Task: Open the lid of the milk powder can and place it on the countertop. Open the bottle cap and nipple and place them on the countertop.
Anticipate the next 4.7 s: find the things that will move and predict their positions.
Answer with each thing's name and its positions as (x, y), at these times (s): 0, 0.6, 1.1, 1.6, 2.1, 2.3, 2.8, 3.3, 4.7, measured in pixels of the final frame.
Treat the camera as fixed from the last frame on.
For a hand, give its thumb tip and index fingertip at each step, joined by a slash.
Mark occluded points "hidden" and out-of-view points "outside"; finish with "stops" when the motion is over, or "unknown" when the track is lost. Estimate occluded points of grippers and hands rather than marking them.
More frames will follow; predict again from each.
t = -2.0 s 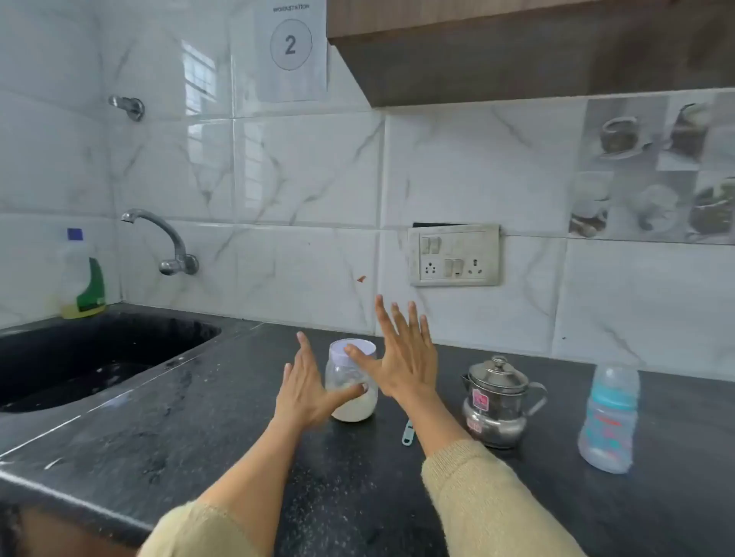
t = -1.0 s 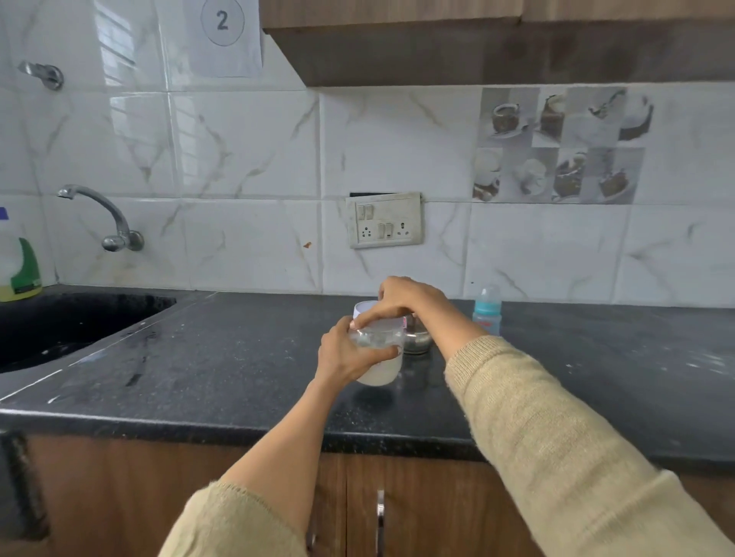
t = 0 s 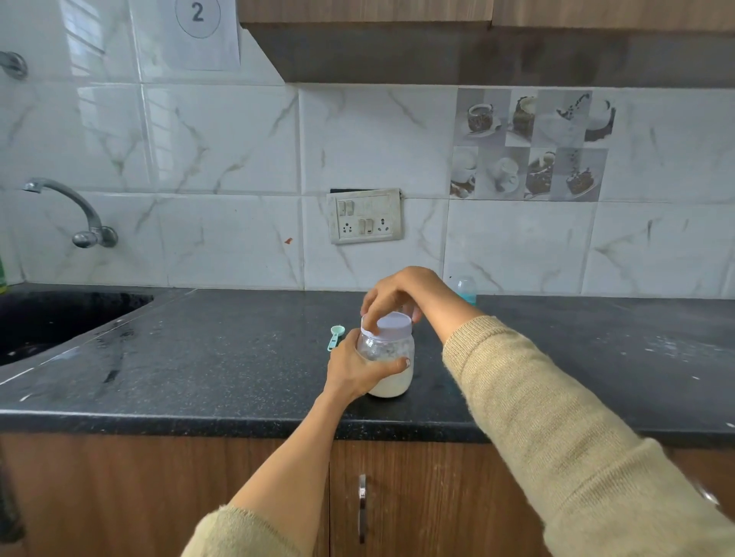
clear jar of milk powder: (387, 362) (386, 362) (379, 361) (359, 353) (278, 348) (272, 348) (278, 346) stops
lavender jar lid: (388, 324) (388, 324) (379, 324) (374, 285) (351, 346) (339, 372) stops
printed plastic baby bottle: (460, 324) (460, 324) (460, 324) (460, 324) (460, 324) (460, 324) (460, 324) (462, 325) (405, 354)
left hand: (406, 359)/(377, 335) (404, 360)/(375, 333) (399, 361)/(372, 335) (377, 356)/(351, 333) (298, 350)/(274, 332) (291, 352)/(268, 332) (331, 334)/(242, 286) (465, 323)/(411, 296) (429, 350)/(405, 338)
right hand: (366, 337)/(369, 320) (359, 340)/(358, 313) (388, 336)/(353, 322) (388, 309)/(358, 278) (348, 371)/(359, 340) (336, 389)/(356, 363) (346, 391)/(356, 356) (443, 346)/(468, 327) (403, 363)/(411, 344)

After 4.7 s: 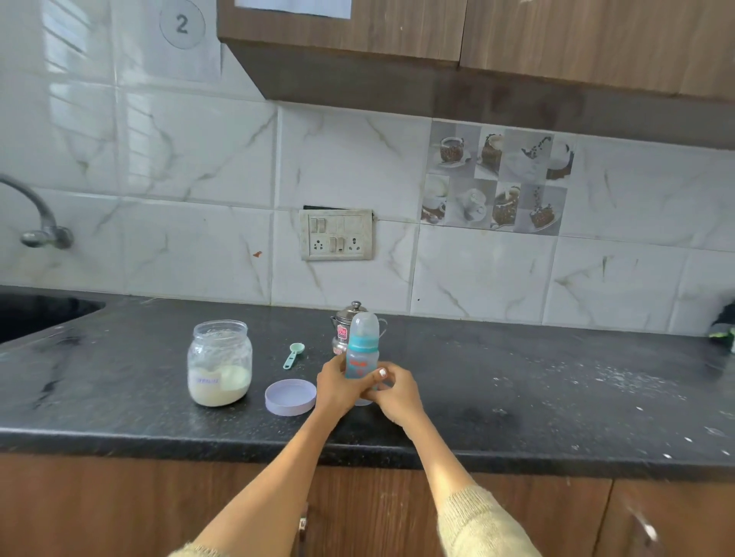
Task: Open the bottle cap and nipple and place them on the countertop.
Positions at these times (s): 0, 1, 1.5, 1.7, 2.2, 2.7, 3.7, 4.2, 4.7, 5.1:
clear bottle cap: (364, 326) (350, 326) (354, 327) (351, 325) (350, 329) (356, 311) (400, 367) (379, 364) stops
left hand: (384, 371)/(362, 358) (371, 364)/(340, 336) (367, 353)/(353, 340) (367, 353)/(356, 338) (367, 353)/(354, 340) (367, 354)/(356, 342) (366, 353)/(354, 344) (368, 357)/(355, 345) (366, 357)/(356, 347) (368, 358)/(357, 351)
right hand: (358, 384)/(368, 365) (331, 324)/(355, 314) (344, 330)/(358, 319) (328, 336)/(359, 328) (327, 342)/(329, 335) (364, 333)/(347, 315) (397, 387)/(393, 350) (337, 326)/(339, 298) (335, 359)/(340, 344) (342, 363)/(340, 348)

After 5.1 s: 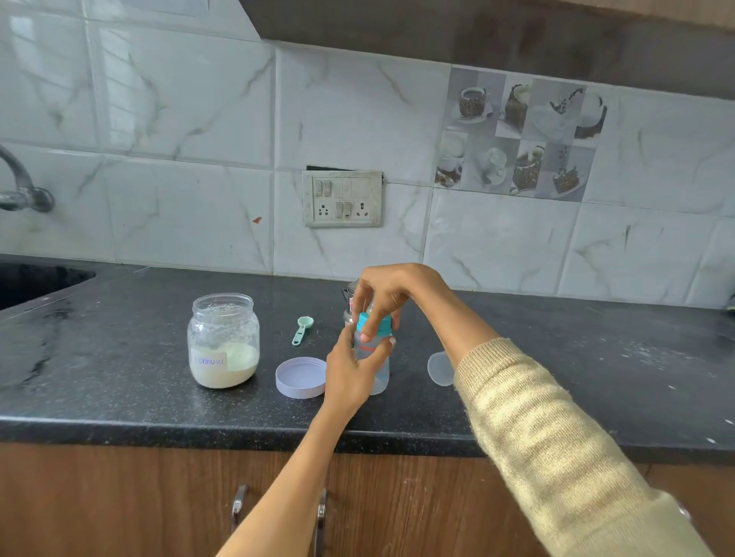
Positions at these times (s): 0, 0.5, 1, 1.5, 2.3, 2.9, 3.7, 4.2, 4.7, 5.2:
printed plastic baby bottle: (373, 363) (373, 363) (371, 363) (370, 362) (371, 361) (370, 356) (371, 356) (371, 356) (371, 355) (363, 346)
teal ring with nipple: (374, 324) (373, 324) (371, 326) (369, 325) (373, 322) (437, 355) (436, 380) stops
left hand: (389, 336)/(375, 328) (387, 337)/(373, 326) (385, 338)/(379, 331) (386, 337)/(375, 328) (387, 337)/(375, 328) (386, 336)/(374, 328) (386, 337)/(371, 323) (386, 336)/(372, 325) (396, 340)/(354, 311) (296, 323)/(222, 299)
right hand: (361, 342)/(357, 325) (369, 341)/(357, 325) (358, 341)/(356, 316) (384, 344)/(349, 332) (364, 329)/(352, 317) (443, 376)/(419, 344) (440, 397)/(424, 364) (447, 387)/(432, 354) (413, 331)/(399, 293) (303, 265)/(307, 261)

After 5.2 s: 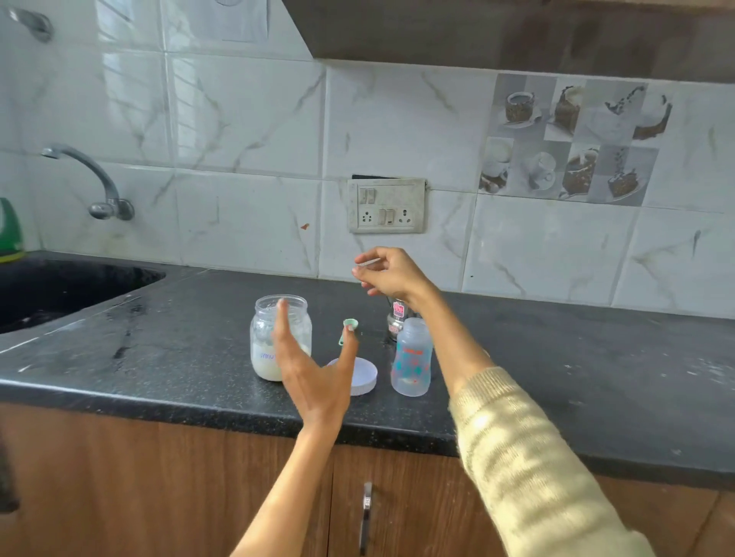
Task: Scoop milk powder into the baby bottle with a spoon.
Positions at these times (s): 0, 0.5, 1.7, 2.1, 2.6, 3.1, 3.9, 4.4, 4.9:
small mint green scoop: (348, 330) (344, 336) (311, 273) (284, 315) (276, 327) (279, 338) (283, 322) (312, 300) (393, 276)
left hand: (348, 323)/(283, 299) (324, 342)/(222, 315) (309, 352)/(248, 327) (304, 354)/(253, 323) (309, 355)/(257, 321) (311, 357)/(258, 320) (315, 356)/(269, 321) (322, 356)/(239, 321) (391, 346)/(310, 296)
right hand: (353, 270)/(356, 266) (341, 319)/(349, 318) (322, 266)/(327, 279) (281, 311)/(298, 299) (295, 295)/(277, 299) (297, 307)/(281, 316) (301, 304)/(301, 306) (337, 292)/(338, 293) (421, 273)/(422, 276)

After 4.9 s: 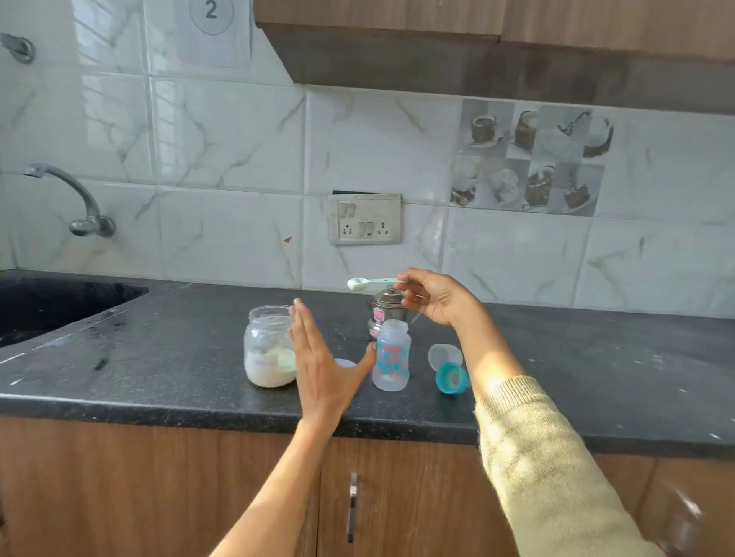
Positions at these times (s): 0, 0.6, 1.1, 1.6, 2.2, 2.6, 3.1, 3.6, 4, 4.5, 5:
small mint green scoop: (372, 281) (415, 315) (409, 318) (403, 324) (401, 324) (404, 320) (402, 325) (402, 322) (410, 309) (339, 291) (285, 311)
left hand: (372, 344)/(298, 302) (414, 357)/(384, 339) (410, 360)/(382, 340) (410, 359)/(384, 341) (410, 360)/(384, 341) (410, 359)/(385, 342) (409, 359)/(387, 343) (410, 359)/(386, 342) (410, 356)/(367, 337) (318, 319)/(262, 298) (298, 334)/(237, 317)
right hand: (397, 279)/(398, 281) (440, 311)/(439, 312) (429, 309)/(430, 307) (424, 324)/(422, 321) (426, 320)/(406, 310) (426, 317)/(416, 315) (424, 321)/(413, 318) (423, 318)/(413, 316) (428, 309)/(428, 303) (357, 287)/(360, 287) (298, 302)/(302, 300)

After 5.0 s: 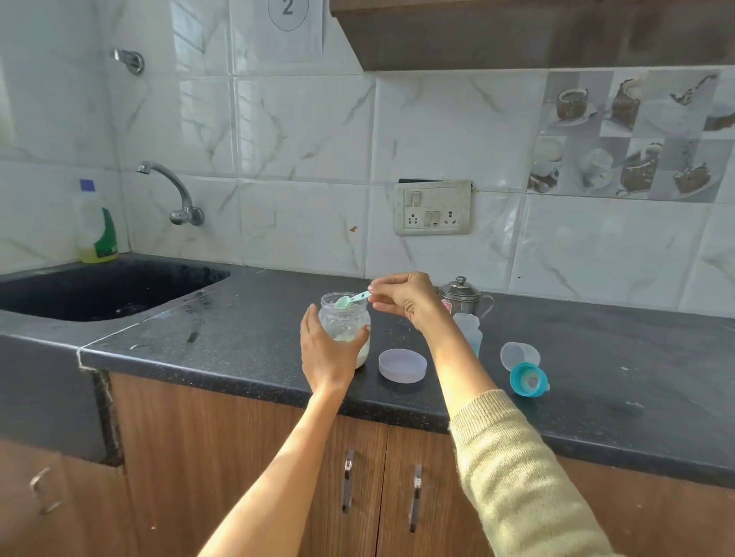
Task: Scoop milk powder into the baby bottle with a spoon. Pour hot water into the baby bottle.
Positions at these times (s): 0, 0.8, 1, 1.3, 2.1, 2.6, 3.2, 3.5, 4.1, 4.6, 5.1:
small mint green scoop: (354, 299) (349, 333) stops
small lidded steel pot: (461, 303) (461, 303) (461, 303) (461, 303) (461, 303) (465, 298) (468, 300) (469, 301) (470, 301) (476, 310) (490, 289)
left hand: (366, 322)/(309, 302) (367, 323)/(309, 301) (382, 313)/(319, 287) (430, 315)/(374, 282) (488, 352)/(449, 322) (481, 349)/(451, 323) stops
right hand: (368, 291)/(371, 288) (375, 298)/(380, 301) (400, 294)/(403, 296) (450, 285)/(454, 285) (498, 290)/(497, 305) (483, 293)/(477, 301) (485, 303)/(485, 301) (487, 303)/(486, 302) (479, 296)/(473, 295) (484, 297)/(484, 293) (497, 274)/(500, 274)

